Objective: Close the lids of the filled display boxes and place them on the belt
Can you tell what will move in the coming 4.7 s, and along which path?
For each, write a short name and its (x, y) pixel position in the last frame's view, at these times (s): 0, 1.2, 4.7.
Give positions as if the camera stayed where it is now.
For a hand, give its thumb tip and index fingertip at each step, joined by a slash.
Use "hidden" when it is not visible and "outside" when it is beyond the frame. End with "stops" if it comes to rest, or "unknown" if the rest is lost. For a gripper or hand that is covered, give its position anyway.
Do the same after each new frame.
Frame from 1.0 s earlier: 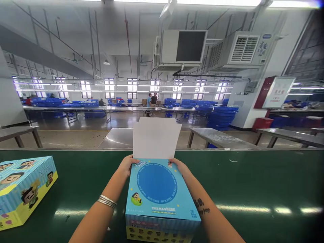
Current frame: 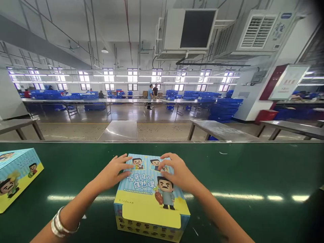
blue and yellow cartoon display box: (151, 197) (117, 195) (29, 195)
left hand: (132, 176)/(137, 169) (98, 204)/(113, 192) (188, 184)/(178, 184)
right hand: (162, 177)/(160, 175) (119, 209)/(118, 198) unknown

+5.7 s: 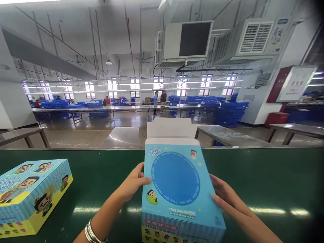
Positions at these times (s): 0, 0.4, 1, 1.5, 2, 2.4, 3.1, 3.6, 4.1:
blue and yellow cartoon display box: (177, 192) (168, 194) (146, 192) (132, 190) (125, 194) (164, 197) (152, 201) (140, 198) (127, 202)
left hand: (154, 180)/(153, 167) (148, 152)/(158, 155) (125, 145)/(142, 153) (116, 148)/(119, 152) (118, 161)/(119, 157) (142, 160)/(142, 160) (132, 175)/(135, 165) (126, 230)/(135, 198) (109, 217)/(124, 198)
right hand: (214, 190)/(210, 175) (161, 160)/(164, 145) (138, 158)/(145, 152) (126, 161)/(135, 157) (144, 159)/(148, 150) (169, 165)/(167, 160) (170, 178)/(169, 170) (147, 225)/(141, 208) (129, 220)/(126, 208)

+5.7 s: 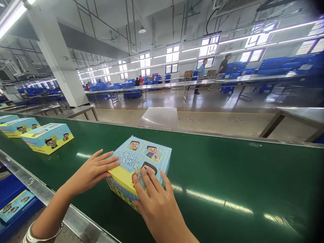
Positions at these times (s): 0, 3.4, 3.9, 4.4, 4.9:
blue and yellow cartoon display box: (140, 172) (54, 149) stops
blue and yellow cartoon display box: hidden (217, 157) (224, 173) (207, 172) (192, 173)
left hand: (110, 175)/(121, 163) (212, 192)/(200, 188) (176, 193)/(189, 199) (181, 144)/(187, 139) (173, 135)/(184, 138)

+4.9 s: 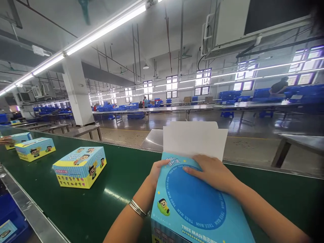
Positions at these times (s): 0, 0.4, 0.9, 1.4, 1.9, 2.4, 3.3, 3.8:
blue and yellow cartoon display box: (192, 200) (183, 208) (192, 210) (215, 224) (200, 227) (180, 223) (160, 218) (145, 205)
left hand: (171, 160)/(182, 164) (164, 162)/(164, 163) (165, 163)/(167, 166) (175, 165)/(178, 170) (158, 162)/(171, 170) (162, 192)/(163, 183) (147, 232)/(158, 204) outside/(140, 194)
right hand: (184, 167)/(190, 164) (182, 174)/(182, 169) (201, 175)/(197, 172) (229, 183)/(218, 175) (239, 174)/(208, 175) (192, 200)/(190, 197) (161, 233)/(155, 207) (143, 228)/(138, 206)

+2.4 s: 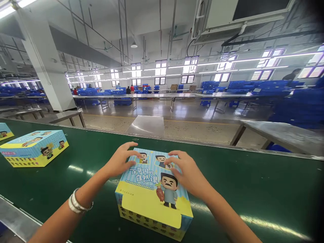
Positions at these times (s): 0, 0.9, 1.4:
blue and yellow cartoon display box: (153, 191) (135, 189) (122, 180)
left hand: (140, 169)/(142, 161) (125, 202)/(137, 178) (112, 213)/(121, 172)
right hand: (167, 172)/(165, 170) (138, 201)/(134, 181) (123, 199)/(118, 182)

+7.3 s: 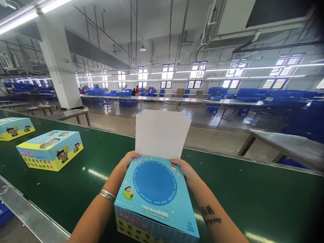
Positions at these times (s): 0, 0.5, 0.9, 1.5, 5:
blue and yellow cartoon display box: (154, 196) (213, 209) (238, 227) outside outside
left hand: (143, 152)/(144, 154) (179, 154)/(182, 159) (218, 220)/(224, 201) outside/(244, 234) unknown
right hand: (170, 159)/(169, 156) (237, 165)/(220, 165) (261, 238)/(245, 224) outside unknown

